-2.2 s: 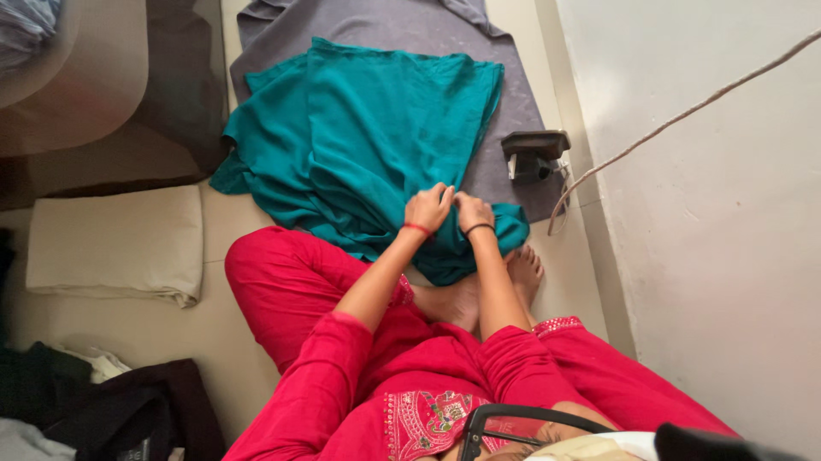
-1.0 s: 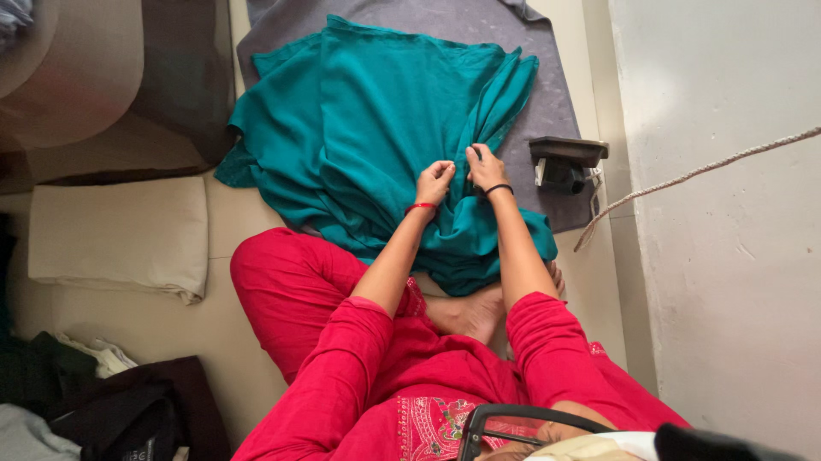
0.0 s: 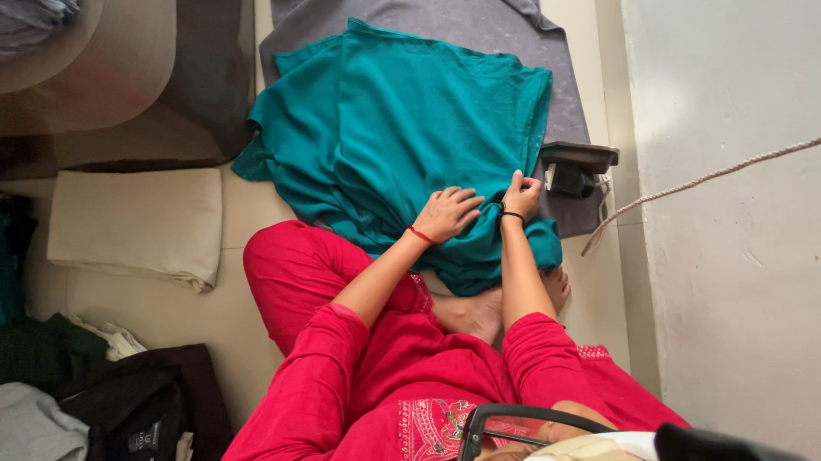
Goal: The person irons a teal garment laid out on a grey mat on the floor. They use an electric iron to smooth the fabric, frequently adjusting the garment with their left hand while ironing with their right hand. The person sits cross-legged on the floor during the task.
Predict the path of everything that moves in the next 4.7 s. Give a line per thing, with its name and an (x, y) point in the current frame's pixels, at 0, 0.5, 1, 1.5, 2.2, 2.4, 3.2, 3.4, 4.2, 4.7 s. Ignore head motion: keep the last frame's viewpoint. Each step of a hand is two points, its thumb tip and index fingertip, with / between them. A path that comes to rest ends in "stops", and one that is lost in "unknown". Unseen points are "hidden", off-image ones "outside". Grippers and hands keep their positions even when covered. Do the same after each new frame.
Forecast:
black electric iron: (575, 166) (575, 166) (578, 144) (473, 145) (494, 146) (508, 126) (509, 138) (522, 108) (483, 157) (510, 96)
left hand: (476, 216)/(479, 199) (469, 225)/(487, 199) (466, 244)/(490, 226) (400, 153)/(405, 143) (409, 175)/(405, 135) (407, 178)/(398, 134) (407, 141)/(406, 119) (411, 150)/(405, 122) (404, 146)/(393, 117) (399, 144)/(385, 112)
right hand: (519, 171)/(527, 180) (541, 184)/(558, 192) (558, 154)/(592, 149) (481, 116)/(484, 129) (503, 119)/(509, 129) (515, 100)/(522, 108) (518, 111)/(522, 118) (534, 79)/(536, 86) (487, 134)/(493, 139) (520, 65)/(520, 74)

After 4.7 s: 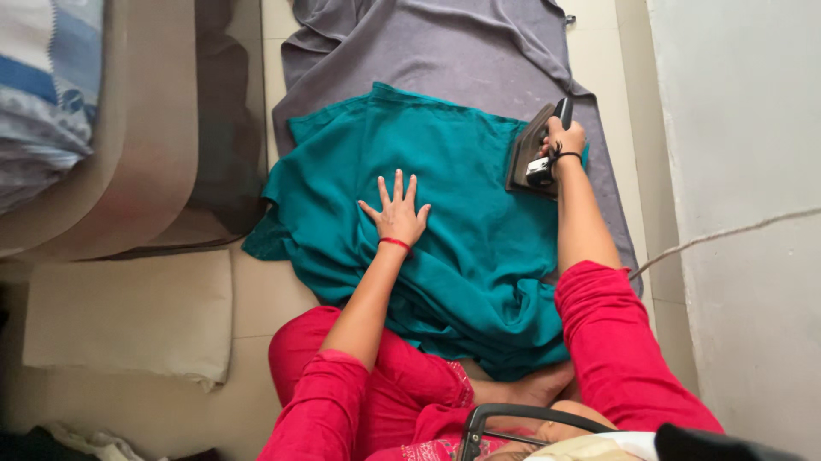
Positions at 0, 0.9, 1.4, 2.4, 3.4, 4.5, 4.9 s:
black electric iron: (539, 151) (493, 182) (521, 143) (488, 136) (554, 165) (481, 230) (519, 152)
left hand: (427, 208)/(412, 176) (423, 206)/(403, 176) (424, 207)/(403, 175) (424, 205)/(408, 174) (415, 204)/(393, 172) (405, 218)/(408, 187) (408, 216)/(410, 190)
right hand: (551, 122)/(550, 130) (486, 165)/(503, 162) (516, 129)/(532, 120) (484, 127)/(492, 112) (559, 143)/(577, 143) (481, 228)/(489, 217) (518, 137)/(531, 128)

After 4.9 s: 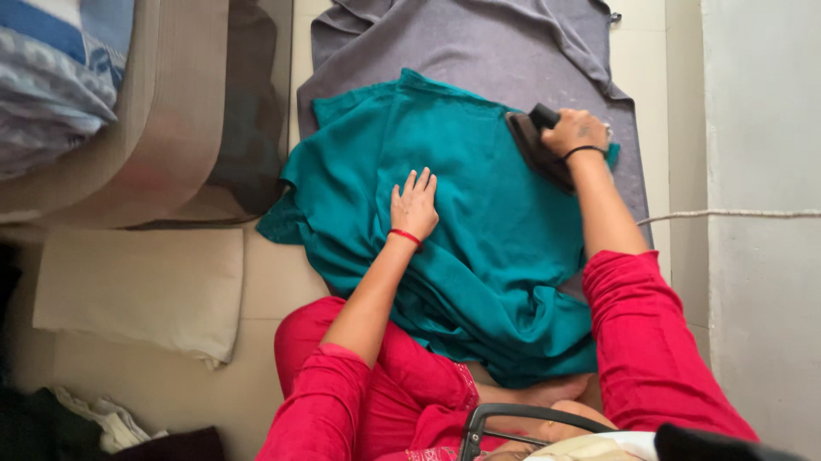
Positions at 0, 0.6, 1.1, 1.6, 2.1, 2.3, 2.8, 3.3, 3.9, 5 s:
teal garment: (446, 220) (446, 220) (446, 220) (446, 220) (446, 220) (446, 220) (446, 220) (437, 204) (440, 219) (419, 204)
black electric iron: (544, 145) (559, 145) (449, 122) (492, 125) (588, 206) (622, 210) (654, 195) (638, 219) (665, 234) (665, 234)
left hand: (427, 202)/(431, 176) (427, 201)/(426, 173) (422, 192)/(424, 171) (420, 189)/(420, 171) (416, 190)/(416, 171) (424, 190)/(420, 169) (513, 245)/(520, 233) (537, 233)/(553, 221) (462, 256)/(461, 258) (528, 191)/(525, 190)
right hand: (545, 129)/(558, 120) (559, 133)/(565, 118) (450, 113)/(460, 103) (495, 107)/(509, 103) (595, 184)/(611, 183) (635, 194)/(639, 203) (671, 196)/(672, 204) (650, 222)/(652, 226) (577, 248)/(590, 243) (538, 214)/(543, 219)

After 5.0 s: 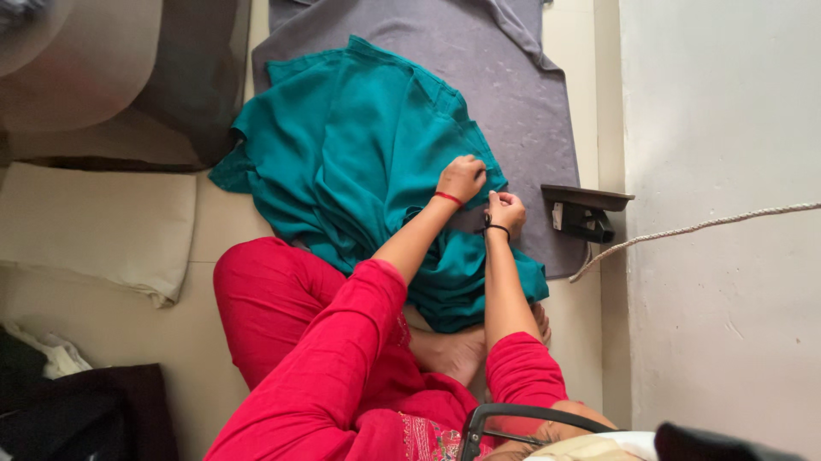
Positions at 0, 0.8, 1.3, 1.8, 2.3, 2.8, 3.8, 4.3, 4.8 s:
teal garment: (378, 173) (378, 224) (372, 269) (385, 254) (398, 242) (399, 237) (406, 211) (410, 208) (424, 187)
left hand: (482, 170)/(480, 169) (471, 213)/(468, 203) (470, 230)/(470, 217) (437, 255)/(435, 239) (458, 272)/(479, 267) (441, 248)/(441, 243) (400, 197)/(402, 193) (413, 212)/(416, 199) (374, 187)/(367, 142)
right hand: (492, 194)/(497, 199) (475, 221)/(480, 215) (479, 241)/(474, 233) (532, 190)/(539, 187) (586, 160)/(596, 161) (606, 158)/(619, 157) (489, 192)/(490, 182) (493, 184)/(492, 178) (634, 140)/(622, 131)

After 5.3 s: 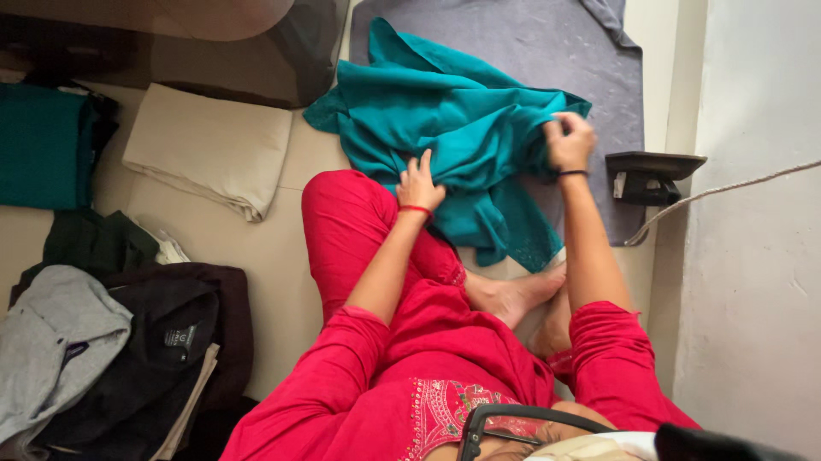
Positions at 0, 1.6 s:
teal garment: (455, 134) outside
left hand: (439, 187)/(425, 149) outside
right hand: (549, 119)/(556, 117) (673, 11)/outside

